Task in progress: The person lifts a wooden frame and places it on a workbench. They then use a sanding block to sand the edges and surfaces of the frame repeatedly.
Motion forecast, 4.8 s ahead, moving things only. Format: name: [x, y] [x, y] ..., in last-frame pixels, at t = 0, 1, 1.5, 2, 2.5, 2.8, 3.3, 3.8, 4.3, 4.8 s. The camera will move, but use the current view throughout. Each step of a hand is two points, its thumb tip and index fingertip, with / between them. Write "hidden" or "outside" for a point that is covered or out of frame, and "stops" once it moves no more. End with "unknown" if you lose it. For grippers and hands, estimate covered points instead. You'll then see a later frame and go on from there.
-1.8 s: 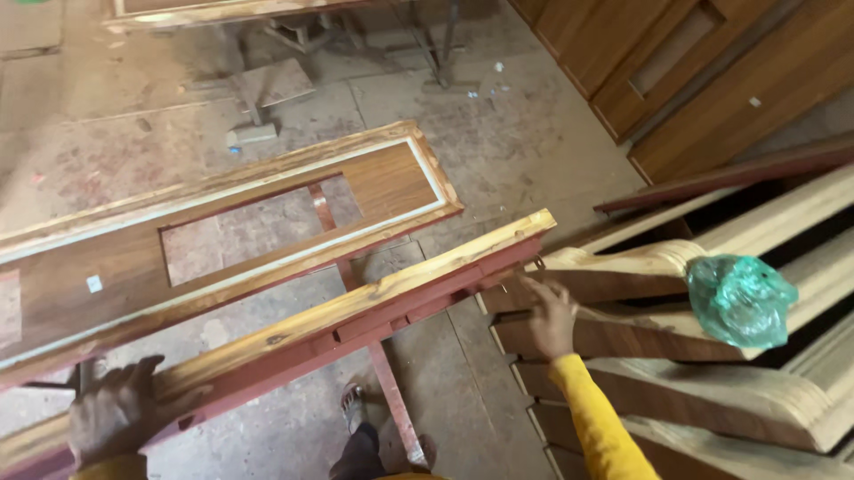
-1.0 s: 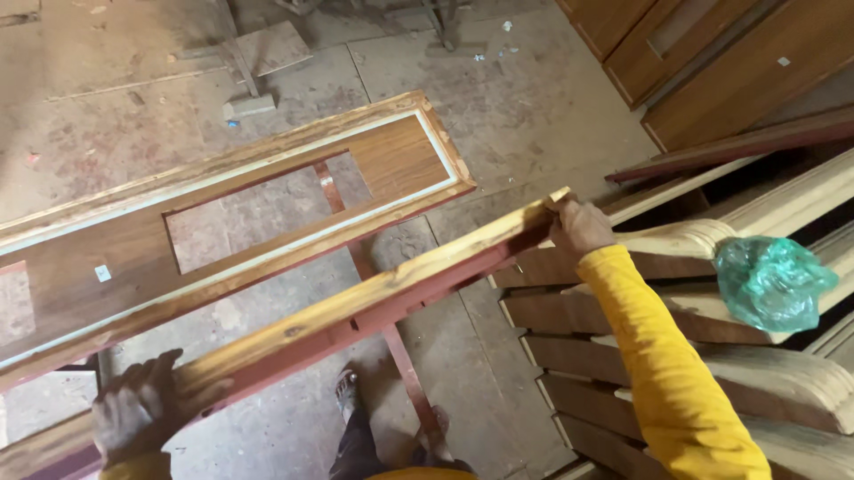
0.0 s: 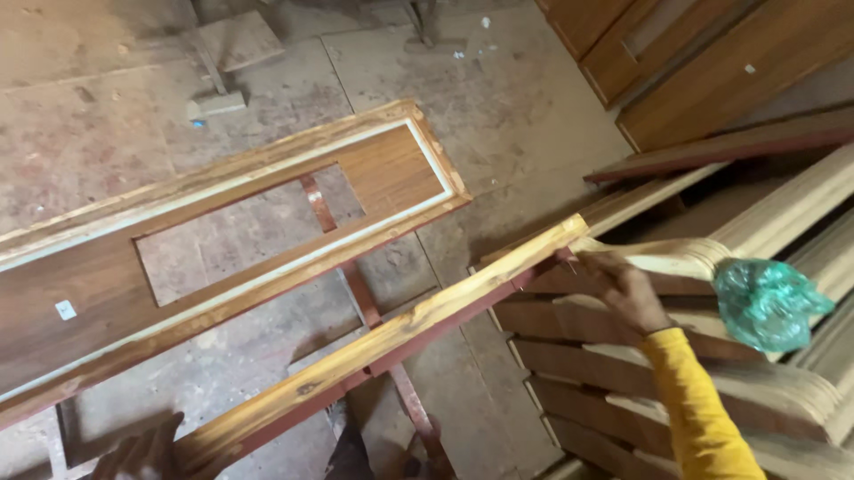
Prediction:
long wooden frame with red backing: [314, 383] [325, 382] [324, 367] [315, 363] [291, 360] [282, 358] [288, 357] stops
small sanding block: [587, 263] [595, 222] [507, 293] [500, 280] [448, 320] [455, 315] [458, 330] [430, 291] [421, 357] [432, 358]
left hand: [248, 420]/[188, 390] [254, 420]/[199, 386] [260, 422]/[205, 390] [265, 414]/[210, 380] [257, 395]/[207, 366] [252, 391]/[203, 356] [258, 394]/[210, 358] stops
right hand: [599, 283]/[576, 258] [599, 227]/[591, 211] [525, 309]/[499, 276] [519, 303]/[492, 263] [478, 328]/[437, 296] [468, 330]/[433, 291] [469, 334]/[445, 298] [447, 308]/[419, 277] [436, 357]/[406, 324] [445, 360]/[416, 333]

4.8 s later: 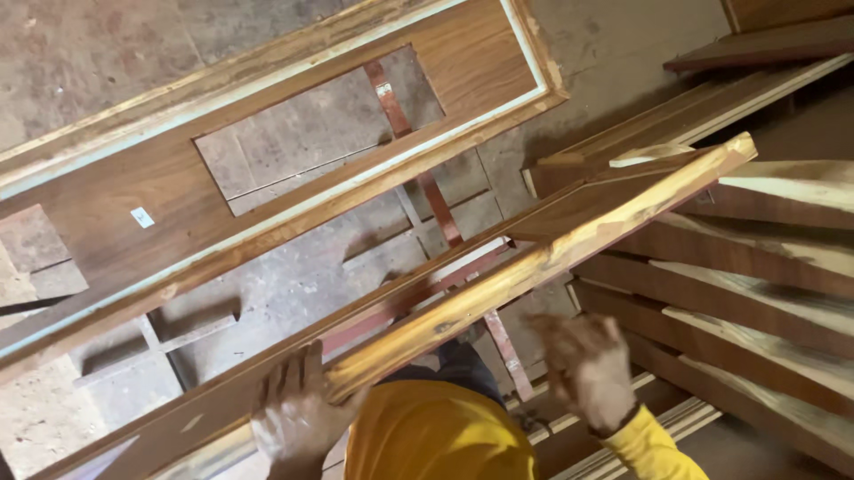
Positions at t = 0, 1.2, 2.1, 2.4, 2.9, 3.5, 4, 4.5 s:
long wooden frame with red backing: [394, 333] [394, 334] [403, 375] [404, 369] [312, 407] [294, 411] [294, 416] [250, 438]
small sanding block: [550, 341] [539, 355] [639, 267] [549, 306] [516, 405] [520, 343] [437, 407] [407, 465]
left hand: [366, 367]/[313, 336] [377, 365]/[322, 333] [411, 387]/[352, 365] [413, 384]/[354, 360] [288, 454]/[231, 400] [291, 445]/[239, 390] [270, 457]/[230, 404] outside
right hand: [562, 342]/[533, 313] [539, 346]/[517, 320] [625, 280]/[629, 249] [546, 320]/[539, 301] [515, 406]/[494, 381] [533, 363]/[514, 323] [449, 418]/[422, 387] [435, 477]/[385, 445]

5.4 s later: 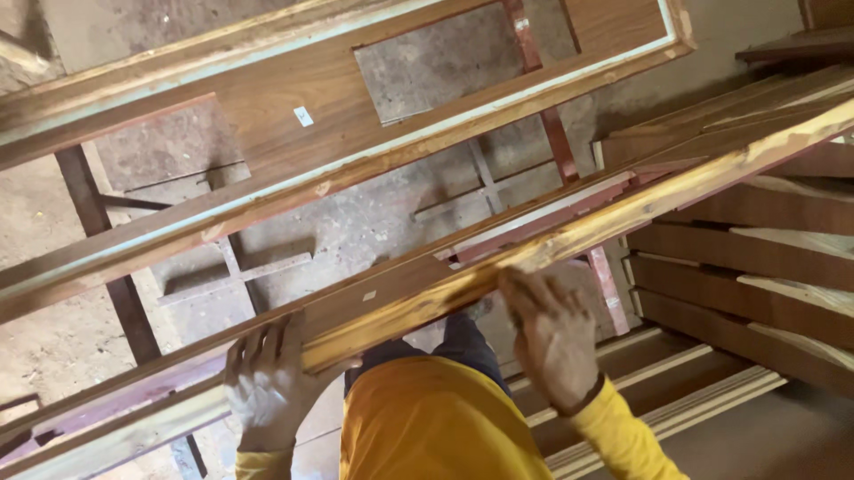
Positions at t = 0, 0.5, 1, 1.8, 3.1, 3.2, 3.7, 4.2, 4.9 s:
long wooden frame with red backing: [394, 304] [403, 307] [411, 313] [380, 332] [378, 383] [378, 384] [364, 377] [336, 394] [288, 426]
small sanding block: [515, 293] [550, 296] [582, 312] [620, 251] [553, 380] [545, 370] [622, 263] [455, 378] [420, 395]
left hand: [358, 363]/[297, 317] [362, 369]/[300, 325] [365, 372]/[302, 329] [364, 378]/[303, 330] [255, 466]/[171, 445] [260, 463]/[174, 444] [257, 460]/[179, 425] [259, 454]/[190, 413] [236, 473]/[162, 426]
right hand: [529, 307]/[507, 274] [560, 313]/[542, 275] [595, 317]/[571, 284] [617, 258]/[607, 228] [569, 393]/[540, 360] [566, 378]/[540, 352] [612, 270]/[611, 243] [473, 387]/[450, 367] [424, 400]/[410, 370]

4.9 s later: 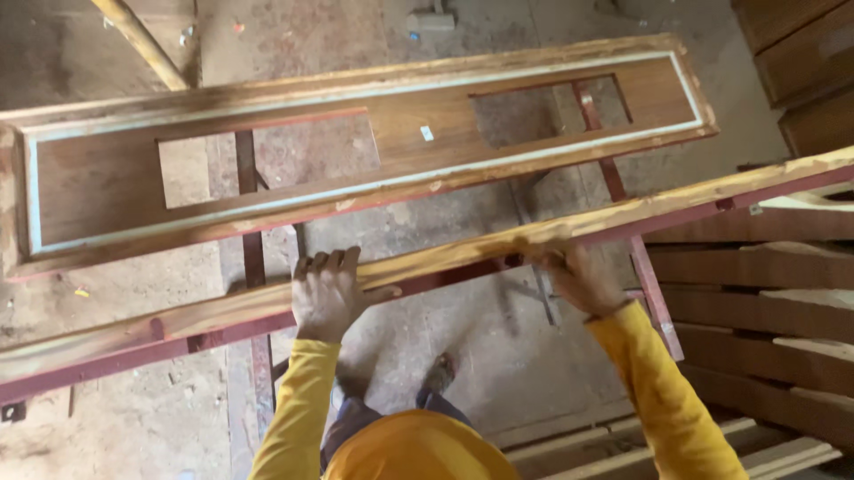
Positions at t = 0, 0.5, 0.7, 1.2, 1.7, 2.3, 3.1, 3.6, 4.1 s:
long wooden frame with red backing: [447, 264] [448, 264] [442, 264] [438, 265] [421, 271] [420, 272] [421, 284] [430, 277] [444, 264]
small sanding block: [544, 259] [522, 272] [493, 269] [550, 265] [505, 262] [477, 301] [506, 276] [442, 342] [388, 314]
left hand: [401, 295]/[354, 250] [404, 296]/[358, 253] [403, 295]/[358, 255] [405, 296]/[358, 257] [399, 298]/[356, 256] [392, 300]/[359, 253] [194, 358]/[131, 315] [192, 359]/[147, 306] [216, 348]/[153, 323]
right hand: [550, 259]/[537, 241] [514, 280]/[529, 248] [493, 288]/[505, 247] [549, 274]/[548, 245] [507, 261]/[494, 247] [484, 308]/[470, 282] [508, 282]/[494, 266] [443, 348]/[428, 325] [396, 324]/[376, 290]

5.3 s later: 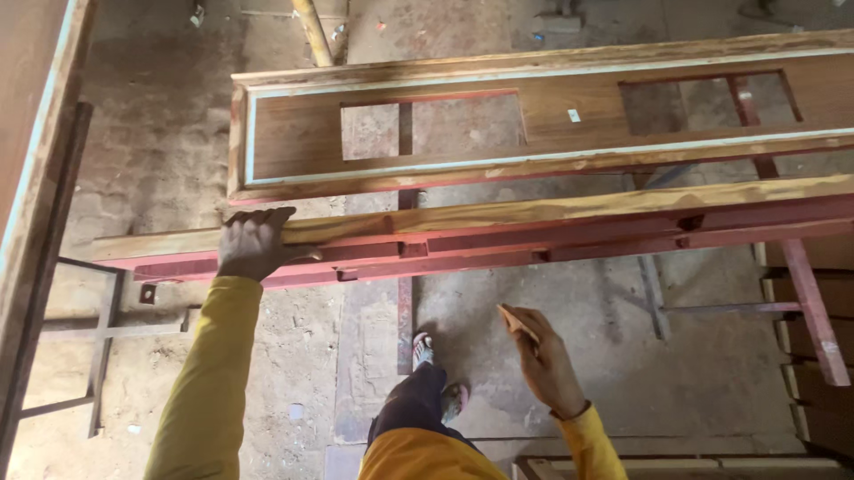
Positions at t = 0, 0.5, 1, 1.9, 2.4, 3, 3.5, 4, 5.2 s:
long wooden frame with red backing: [574, 229] [566, 252] [499, 220] [521, 218] [559, 219] [569, 218] [564, 227] [508, 220] [447, 177]
small sanding block: [518, 323] [467, 321] [382, 303] [402, 273] [440, 261] [386, 288] [466, 299] [414, 303] [324, 226]
left hand: [318, 259]/[287, 212] [354, 280]/[309, 230] [354, 270]/[321, 211] [369, 267]/[341, 223] [387, 272]/[357, 220] [371, 272]/[359, 214] [242, 285]/[206, 241] [244, 275]/[185, 213] [273, 271]/[252, 230]
right hand: [515, 333]/[503, 310] [472, 330]/[450, 298] [399, 297]/[381, 274] [403, 279]/[398, 245] [444, 270]/[431, 242] [398, 300]/[385, 275] [472, 305]/[469, 282] [422, 306]/[416, 285] [323, 235]/[322, 216]

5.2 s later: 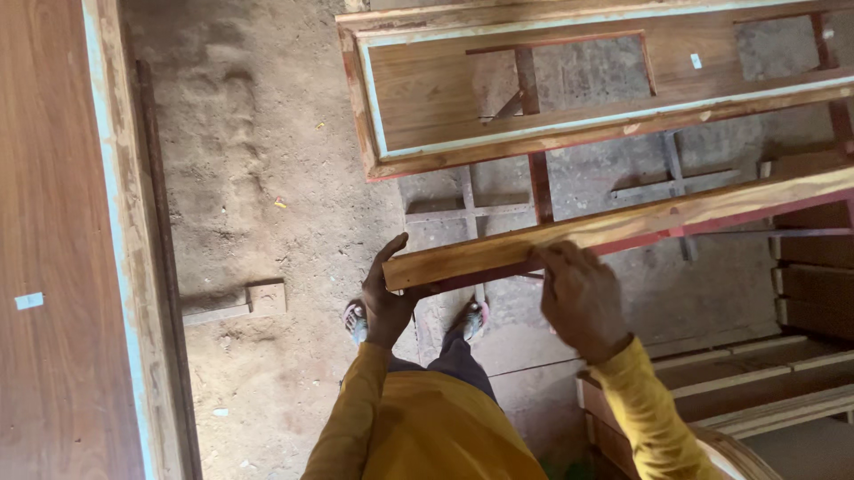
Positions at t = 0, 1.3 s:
small sanding block: [544, 260] [482, 298]
right hand: [547, 270]/[538, 247] [496, 298]/[479, 280]

